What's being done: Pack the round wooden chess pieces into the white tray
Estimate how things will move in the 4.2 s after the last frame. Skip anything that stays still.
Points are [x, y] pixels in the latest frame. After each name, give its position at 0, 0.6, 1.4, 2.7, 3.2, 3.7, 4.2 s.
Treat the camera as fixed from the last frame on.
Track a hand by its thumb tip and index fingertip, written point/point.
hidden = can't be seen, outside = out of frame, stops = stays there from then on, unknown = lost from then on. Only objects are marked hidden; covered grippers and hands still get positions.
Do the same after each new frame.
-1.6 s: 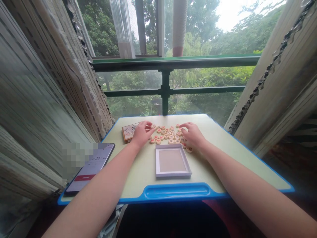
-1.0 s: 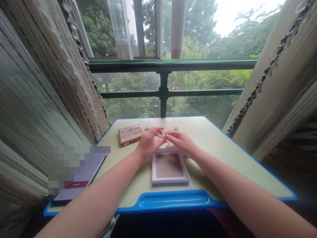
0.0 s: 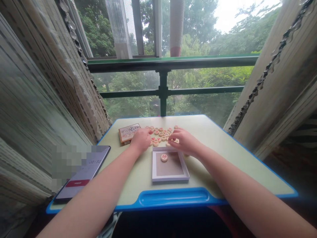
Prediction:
left hand: [148, 135]/[153, 134] [160, 134]/[161, 137] [159, 135]/[160, 137] [157, 136]/[160, 134] stops
right hand: [169, 142]/[168, 143] [186, 132]/[181, 129] [178, 129]/[176, 130] [177, 132]/[174, 130] [178, 132]/[175, 130] [181, 134]/[178, 131] [180, 127]/[181, 124]

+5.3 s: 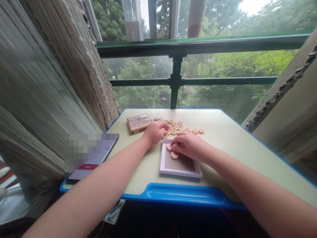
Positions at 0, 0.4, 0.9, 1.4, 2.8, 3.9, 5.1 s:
round wooden chess piece with red character: [174, 155] [176, 156] [175, 156] [173, 157] [171, 148] [175, 151] [171, 146]
white square tray: [179, 159] [179, 159] [185, 163] [183, 163] stops
left hand: [163, 129]/[170, 130] [166, 133]/[168, 141] [166, 138]/[165, 144] [165, 139]/[164, 145] [165, 138]/[166, 143] [165, 139]/[164, 142] [165, 139]/[167, 144]
right hand: [172, 146]/[172, 148] [174, 147]/[172, 149] [169, 150]/[172, 152] [170, 150]/[170, 151] [168, 147]/[168, 147] [179, 149]/[178, 146] [174, 147]/[173, 145]

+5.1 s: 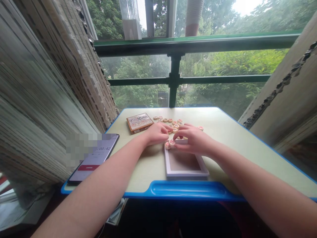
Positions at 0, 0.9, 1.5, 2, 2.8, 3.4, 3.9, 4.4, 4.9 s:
left hand: [166, 137]/[168, 141] [166, 138]/[168, 142] [168, 138]/[169, 142] [166, 136]/[169, 140] [157, 126]/[165, 123] [159, 127]/[165, 125] [161, 125]/[164, 125] [165, 129]/[163, 130] [163, 128]/[163, 127]
right hand: [175, 144]/[174, 143] [171, 146]/[168, 143] [168, 146]/[165, 143] [170, 145]/[167, 140] [175, 141]/[175, 142] [179, 138]/[178, 141] stops

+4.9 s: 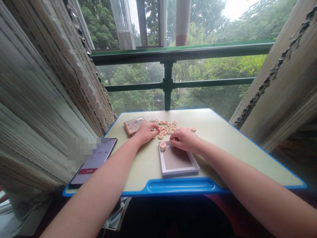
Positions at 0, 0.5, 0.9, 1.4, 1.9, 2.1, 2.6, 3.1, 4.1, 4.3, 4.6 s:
left hand: [158, 131]/[159, 129] [157, 128]/[159, 125] [156, 129]/[158, 123] [161, 128]/[160, 125] [168, 130]/[168, 128] [168, 131]/[168, 129] [156, 126]/[160, 126] [160, 130]/[161, 133] [158, 128]/[158, 130] stops
right hand: [172, 140]/[171, 143] [172, 140]/[171, 143] [171, 139]/[170, 143] [172, 138]/[170, 141] [169, 134]/[169, 131] [169, 134]/[169, 131] [170, 137]/[170, 135] [169, 135]/[170, 134] [177, 127]/[175, 128] [195, 120]/[190, 119] [196, 128]/[191, 126]

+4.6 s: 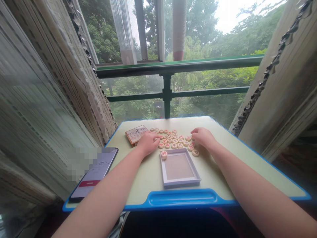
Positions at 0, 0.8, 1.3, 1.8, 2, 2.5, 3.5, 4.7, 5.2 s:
left hand: [158, 139]/[161, 139] [153, 137]/[154, 139] [151, 135]/[154, 137] [151, 134]/[154, 134] [152, 134]/[156, 134] [156, 136]/[159, 136] [157, 136]/[160, 138] [157, 137]/[160, 139] [160, 141]/[163, 142]
right hand: [195, 136]/[190, 134] [191, 136]/[187, 136] [187, 137]/[183, 137] [180, 128]/[178, 128] [179, 130]/[175, 130] [179, 134]/[175, 133] [162, 154]/[162, 152] [179, 132]/[174, 134] [188, 131]/[184, 132]

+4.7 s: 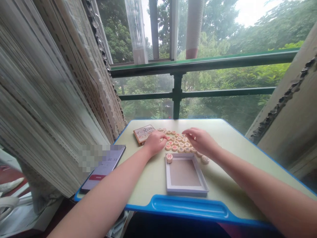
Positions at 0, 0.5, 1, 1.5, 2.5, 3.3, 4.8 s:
left hand: [165, 139]/[168, 141] [168, 143]/[170, 144] [167, 141]/[169, 143] [169, 142]/[172, 144] [169, 143]/[171, 144] [160, 139]/[164, 135] [168, 143]/[173, 146]
right hand: [188, 136]/[182, 137] [199, 135]/[194, 135] [206, 137]/[202, 136] [205, 147]/[204, 150] [202, 143]/[195, 140] [190, 136]/[186, 136] [175, 151]/[175, 153]

